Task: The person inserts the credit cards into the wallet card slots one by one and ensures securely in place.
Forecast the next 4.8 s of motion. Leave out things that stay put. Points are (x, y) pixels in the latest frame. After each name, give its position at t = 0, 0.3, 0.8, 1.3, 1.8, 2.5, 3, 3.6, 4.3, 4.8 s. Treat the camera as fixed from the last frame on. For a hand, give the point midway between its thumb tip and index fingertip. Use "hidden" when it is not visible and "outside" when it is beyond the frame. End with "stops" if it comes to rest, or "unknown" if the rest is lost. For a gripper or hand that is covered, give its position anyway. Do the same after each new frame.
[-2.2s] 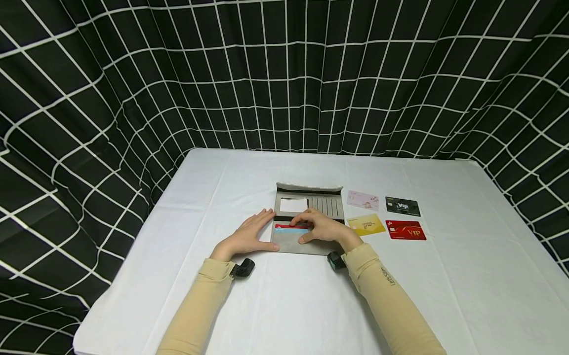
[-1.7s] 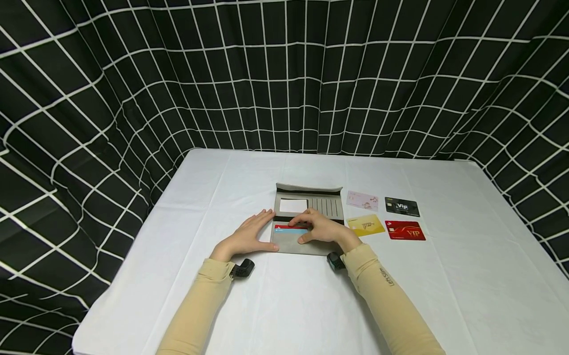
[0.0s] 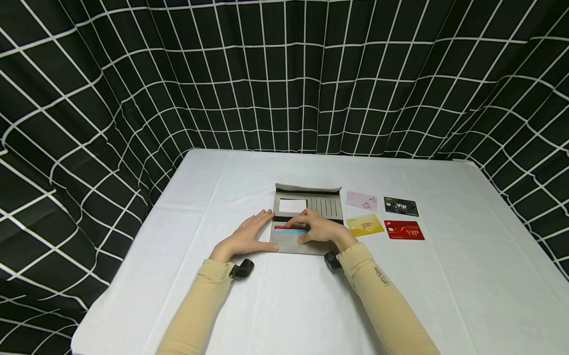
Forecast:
right hand: (297, 234) (297, 235) (297, 236) (296, 235) (296, 234) (307, 232) (336, 229) (385, 221) (418, 219) (419, 225)

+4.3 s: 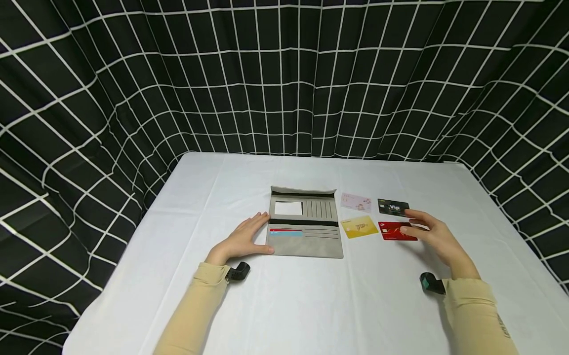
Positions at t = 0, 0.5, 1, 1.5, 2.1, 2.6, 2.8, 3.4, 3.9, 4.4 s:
right hand: (411, 219) (412, 225) (410, 228) (410, 231) (411, 234) (411, 236) (411, 234) (412, 235) (414, 235) (417, 229)

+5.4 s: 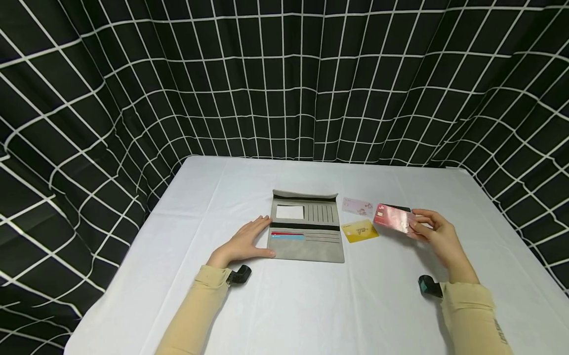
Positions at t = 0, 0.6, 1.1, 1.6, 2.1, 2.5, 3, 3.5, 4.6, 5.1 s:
red VIP card: (393, 219) (348, 218) (320, 213) (300, 217) (292, 218) (288, 221) (289, 220) (290, 221) stops
right hand: (416, 218) (369, 213) (341, 209) (320, 212) (312, 215) (307, 216) (308, 218) (308, 218) (305, 219) (303, 221)

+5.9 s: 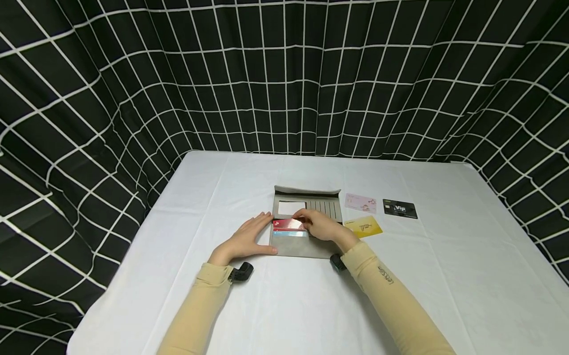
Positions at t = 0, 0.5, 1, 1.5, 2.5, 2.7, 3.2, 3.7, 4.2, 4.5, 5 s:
right hand: (303, 222) (302, 229) (304, 234) (302, 235) (304, 236) (303, 236) (304, 236) (308, 235) (319, 231) (331, 232) (356, 228)

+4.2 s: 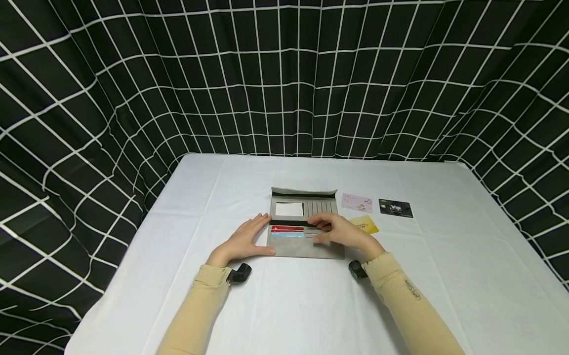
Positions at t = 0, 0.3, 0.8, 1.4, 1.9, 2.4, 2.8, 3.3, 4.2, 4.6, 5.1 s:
right hand: (316, 231) (328, 232) (352, 228) (369, 222) (374, 222) (373, 223) (372, 226) stops

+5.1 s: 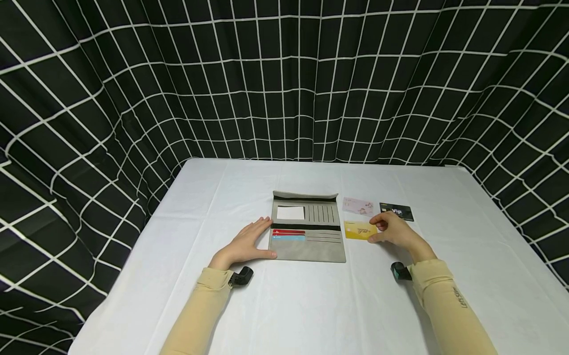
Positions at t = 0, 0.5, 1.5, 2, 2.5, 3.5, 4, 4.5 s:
yellow VIP card: (361, 231) (361, 231) (364, 229) (364, 227) (362, 219) (327, 224) (323, 230) (324, 231)
right hand: (374, 232) (375, 233) (377, 229) (380, 222) (377, 215) (341, 220) (337, 225) (338, 227)

